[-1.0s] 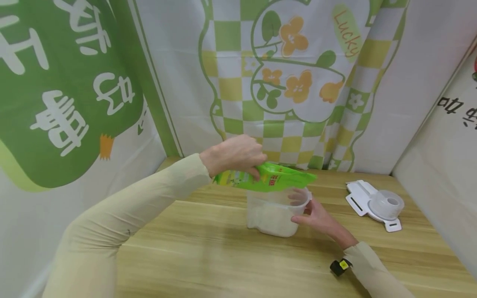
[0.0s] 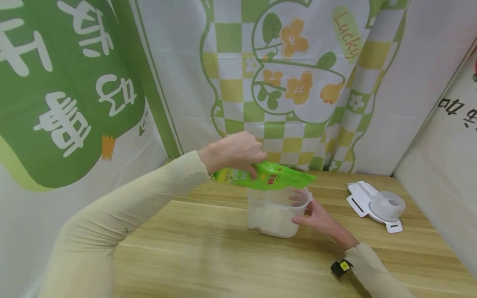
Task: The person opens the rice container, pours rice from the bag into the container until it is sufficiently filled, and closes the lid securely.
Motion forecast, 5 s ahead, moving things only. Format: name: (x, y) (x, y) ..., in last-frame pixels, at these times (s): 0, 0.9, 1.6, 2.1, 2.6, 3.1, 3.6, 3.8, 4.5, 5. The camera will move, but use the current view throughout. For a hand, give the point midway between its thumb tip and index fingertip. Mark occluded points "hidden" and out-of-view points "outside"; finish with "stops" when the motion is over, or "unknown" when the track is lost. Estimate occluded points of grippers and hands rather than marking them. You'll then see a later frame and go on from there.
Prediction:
left hand: (247, 173) (252, 174) (254, 173) (258, 170) (255, 170) (254, 169) (250, 169) (249, 168) (252, 160) (252, 153)

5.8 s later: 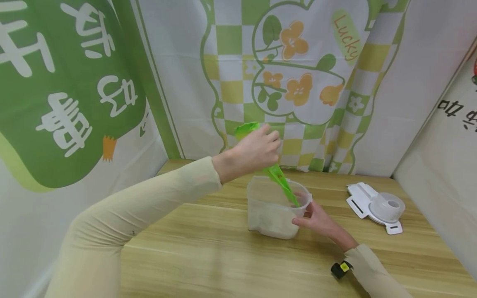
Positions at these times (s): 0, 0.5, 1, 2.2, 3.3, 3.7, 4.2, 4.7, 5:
green rice bag: (274, 171) (276, 171) (276, 180) (252, 174) (225, 170) (220, 174) (216, 186) (213, 195) (212, 199)
left hand: (257, 154) (261, 156) (259, 166) (240, 173) (209, 171) (203, 174) (200, 180) (197, 186) (196, 190)

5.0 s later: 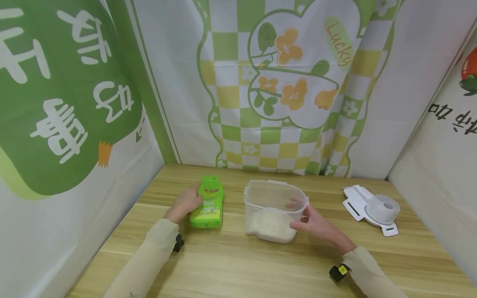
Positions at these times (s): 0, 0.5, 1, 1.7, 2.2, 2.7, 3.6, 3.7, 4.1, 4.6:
left hand: (193, 194) (193, 193) (208, 192) (238, 199) (242, 198) (246, 196) (249, 197) stops
right hand: (282, 209) (283, 209) (286, 210) (293, 210) (305, 207) (320, 200) (351, 193) (352, 193) (356, 195) (362, 198)

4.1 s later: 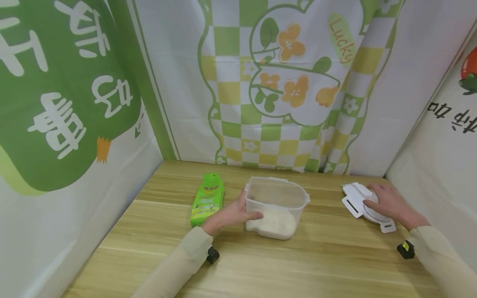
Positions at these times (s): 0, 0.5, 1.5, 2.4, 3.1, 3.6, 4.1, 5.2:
white lid with measuring cup: (367, 207) (367, 206) (364, 197) (343, 186) (322, 177) (303, 176) (286, 178) (277, 188)
right hand: (356, 193) (361, 196) (361, 184) (352, 175) (338, 167) (322, 162) (307, 163) (298, 173)

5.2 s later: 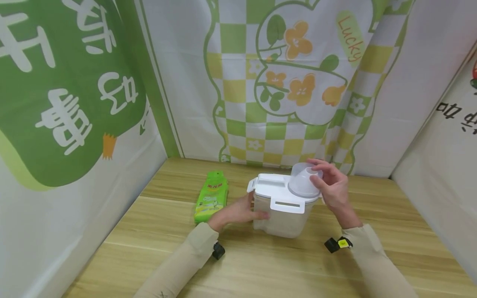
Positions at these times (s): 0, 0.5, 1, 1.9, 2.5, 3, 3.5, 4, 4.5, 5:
left hand: (261, 201) (261, 201) (261, 202) (254, 199) (247, 187) (252, 181) (259, 186) (263, 190) stops
right hand: (303, 173) (303, 176) (302, 177) (304, 176) (303, 184) (303, 191) (296, 200) (291, 201) (287, 199) (285, 198)

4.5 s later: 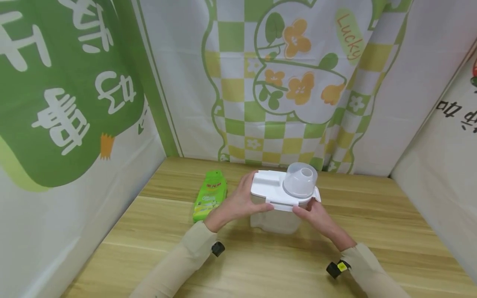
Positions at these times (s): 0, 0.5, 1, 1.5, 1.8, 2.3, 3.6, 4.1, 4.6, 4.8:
white lid with measuring cup: (284, 187) (284, 187) (284, 186) (284, 186) (284, 186) (285, 187) (287, 186) (287, 182) stops
left hand: (261, 188) (261, 188) (260, 188) (259, 187) (259, 188) (258, 189) (257, 182) (257, 178) (260, 177) (260, 175)
right hand: (286, 198) (284, 198) (284, 198) (283, 195) (283, 197) (297, 190) (305, 189) (301, 193) (299, 198) (297, 198)

